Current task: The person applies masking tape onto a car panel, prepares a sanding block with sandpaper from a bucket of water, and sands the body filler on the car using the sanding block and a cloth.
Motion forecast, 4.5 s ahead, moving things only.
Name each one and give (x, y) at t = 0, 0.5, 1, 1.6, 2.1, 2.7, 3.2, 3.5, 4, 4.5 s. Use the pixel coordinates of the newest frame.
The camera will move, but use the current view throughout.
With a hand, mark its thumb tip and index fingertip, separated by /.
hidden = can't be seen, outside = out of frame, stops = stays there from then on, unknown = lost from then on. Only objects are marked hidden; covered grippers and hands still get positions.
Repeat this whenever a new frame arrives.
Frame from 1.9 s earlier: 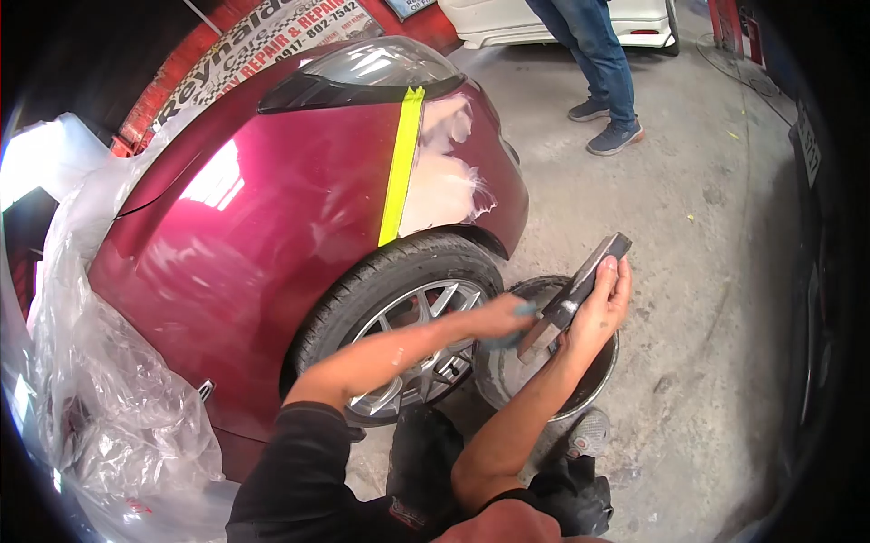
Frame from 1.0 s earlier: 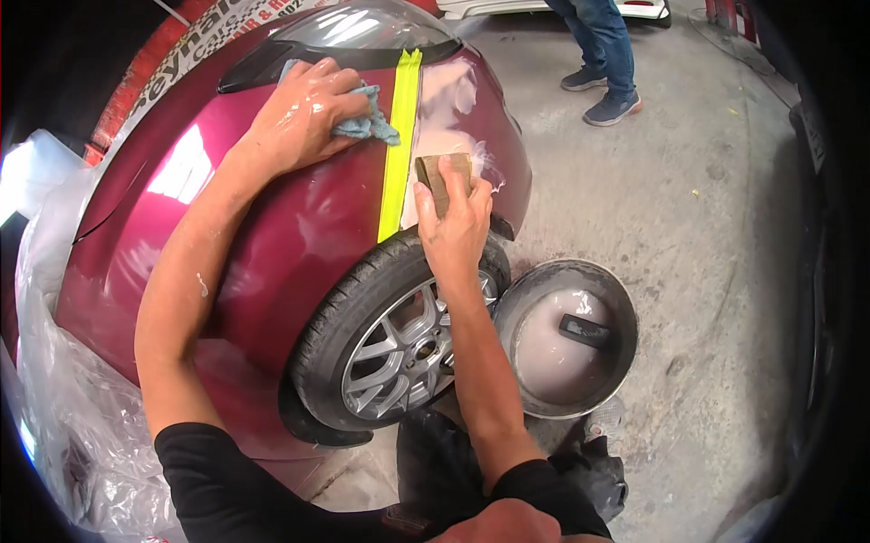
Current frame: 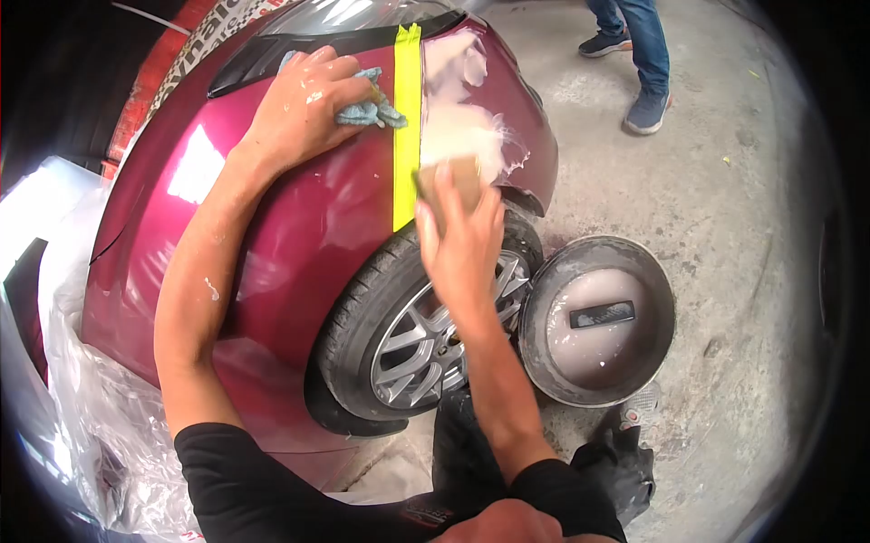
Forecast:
long sanding block with brown sandpaper: (451, 200) (458, 170) (445, 216) (470, 171) (458, 187) (457, 207) (479, 176) (475, 176) (480, 170) hidden
light blue cloth: (364, 110) (364, 109) (369, 111) (367, 106) (369, 107) (371, 110) (368, 108) (369, 109) (384, 99) hidden
left hand: (356, 118)/(372, 96) (354, 121)/(368, 98) (371, 127)/(372, 99) (367, 119)/(367, 101) (366, 119)/(373, 102) (361, 120)/(364, 105) (357, 120)/(373, 97) (357, 121)/(375, 95) (379, 113)/(382, 94) (393, 87)/(397, 60)
right hand: (418, 210)/(442, 164) (435, 171)/(458, 135) (415, 226)/(438, 186) (454, 166)/(482, 136) (434, 187)/(460, 150) (426, 207)/(453, 165) (458, 164)/(486, 141) (451, 171)/(482, 143) (460, 158)/(483, 133) (487, 146)/(500, 127)

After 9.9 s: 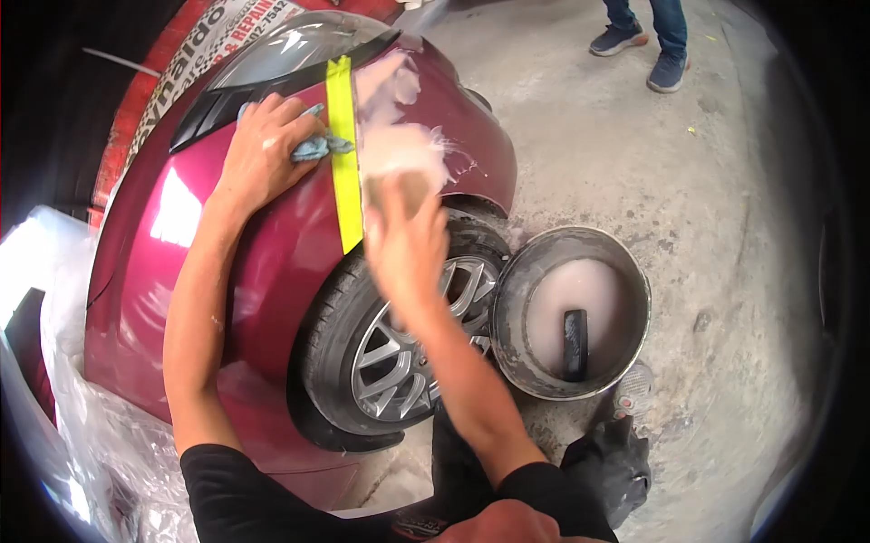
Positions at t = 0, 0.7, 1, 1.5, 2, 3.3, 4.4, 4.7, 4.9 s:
long sanding block with brown sandpaper: (398, 209) (421, 198) (440, 176) (389, 222) (414, 172) (385, 223) (422, 188) (418, 209) (443, 176)
right hand: (370, 215)/(396, 176) (398, 196)/(427, 163) (426, 166)/(451, 142) (373, 216)/(395, 179) (392, 167)/(418, 137) (358, 227)/(377, 184) (398, 188)/(426, 157) (393, 218)/(420, 182) (427, 170)/(455, 142)

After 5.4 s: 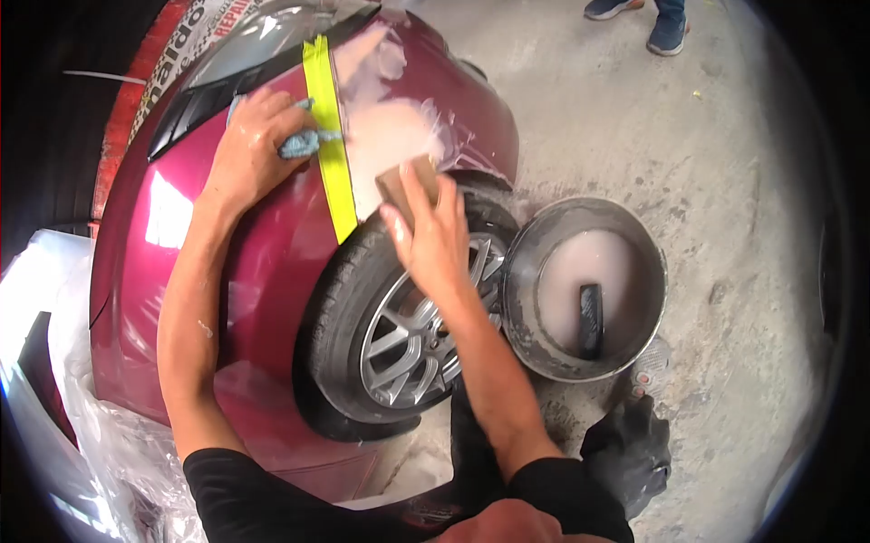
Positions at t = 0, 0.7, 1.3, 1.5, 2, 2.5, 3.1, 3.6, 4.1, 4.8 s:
long sanding block with brown sandpaper: (412, 195) (415, 202) (439, 169) (430, 185) (458, 160) (424, 194) (453, 161) (420, 200) (433, 173) (414, 184)
right hand: (388, 207)/(409, 163) (386, 218)/(407, 170) (413, 174)/(438, 135) (403, 192)/(428, 152) (441, 144)/(463, 115) (403, 192)/(429, 154) (440, 127)/(465, 104) (398, 200)/(423, 161) (414, 163)/(443, 129) (389, 192)/(410, 150)

